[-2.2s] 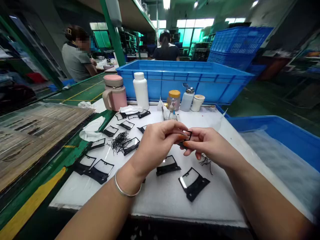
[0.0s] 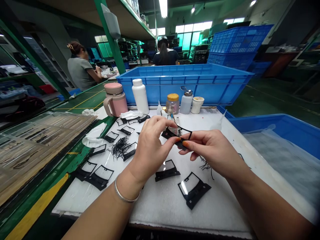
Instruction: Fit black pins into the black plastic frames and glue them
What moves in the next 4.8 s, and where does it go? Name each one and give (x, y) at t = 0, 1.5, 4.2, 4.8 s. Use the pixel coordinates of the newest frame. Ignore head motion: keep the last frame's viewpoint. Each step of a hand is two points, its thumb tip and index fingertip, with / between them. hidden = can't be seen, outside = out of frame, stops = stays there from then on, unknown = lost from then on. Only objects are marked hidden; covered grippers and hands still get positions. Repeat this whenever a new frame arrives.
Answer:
left hand: (177, 136)/(178, 129) (174, 136)/(171, 122) (109, 153)/(115, 153) (181, 142)/(181, 141)

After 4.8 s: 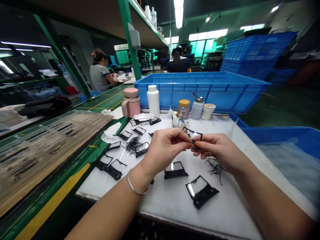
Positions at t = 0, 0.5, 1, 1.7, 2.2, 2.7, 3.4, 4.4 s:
left hand: (192, 144)/(192, 143) (183, 141)/(186, 136) (184, 141)/(186, 135) (188, 142)/(187, 135) (185, 141)/(186, 134) (186, 141)/(187, 134) (185, 141)/(185, 134) (185, 139)/(183, 132)
right hand: (194, 141)/(189, 143) (194, 142)/(188, 144) (193, 141)/(186, 140) (193, 141)/(193, 144) (191, 142)/(189, 142) (191, 142)/(189, 142) (191, 142)/(189, 143) (193, 144)/(197, 145)

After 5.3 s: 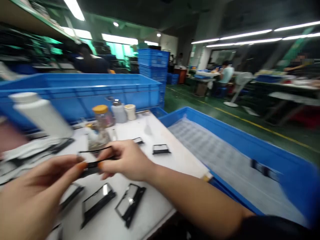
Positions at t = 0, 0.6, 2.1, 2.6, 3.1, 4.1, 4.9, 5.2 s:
black plastic frame with clear window: (94, 161) (90, 162) (99, 162) (97, 162) (95, 162) (88, 169) (108, 172) (108, 169)
left hand: (93, 156)/(88, 155) (80, 164)/(81, 164) unknown

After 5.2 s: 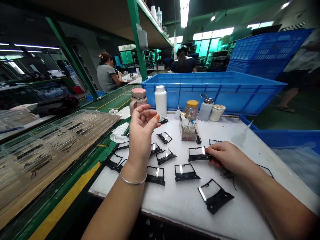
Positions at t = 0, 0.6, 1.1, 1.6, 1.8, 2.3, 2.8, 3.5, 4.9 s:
black plastic frame with clear window: (166, 157) (166, 157) (166, 157) (170, 157) (184, 151) (236, 125) (251, 121) (259, 120) hidden
left hand: (159, 116)/(150, 107) (139, 135)/(140, 136) (160, 161)/(158, 147) (173, 157)/(166, 157) (186, 151)/(179, 153) (222, 148)/(223, 148) (224, 171)/(223, 174) (214, 153)/(217, 149) unknown
right hand: (205, 150)/(212, 162) (216, 139)/(228, 153) unknown

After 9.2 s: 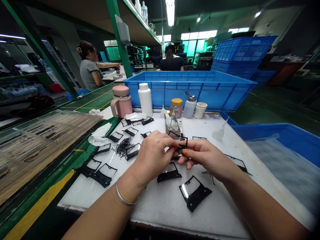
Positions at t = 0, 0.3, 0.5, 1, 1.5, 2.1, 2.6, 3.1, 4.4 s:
left hand: (174, 146)/(179, 148) (175, 146)/(180, 146) (173, 143)/(178, 138) (176, 141)/(172, 128) (180, 142)/(176, 135) (179, 141)/(175, 136) (177, 141)/(175, 137) (178, 141)/(173, 139) (181, 142)/(175, 139)
right hand: (180, 150)/(171, 145) (178, 149)/(171, 151) (180, 148)/(172, 148) (182, 147)/(172, 144) (182, 148)/(173, 146) (185, 143)/(174, 142) (184, 146)/(178, 150) (184, 146)/(175, 144) (183, 145)/(177, 147)

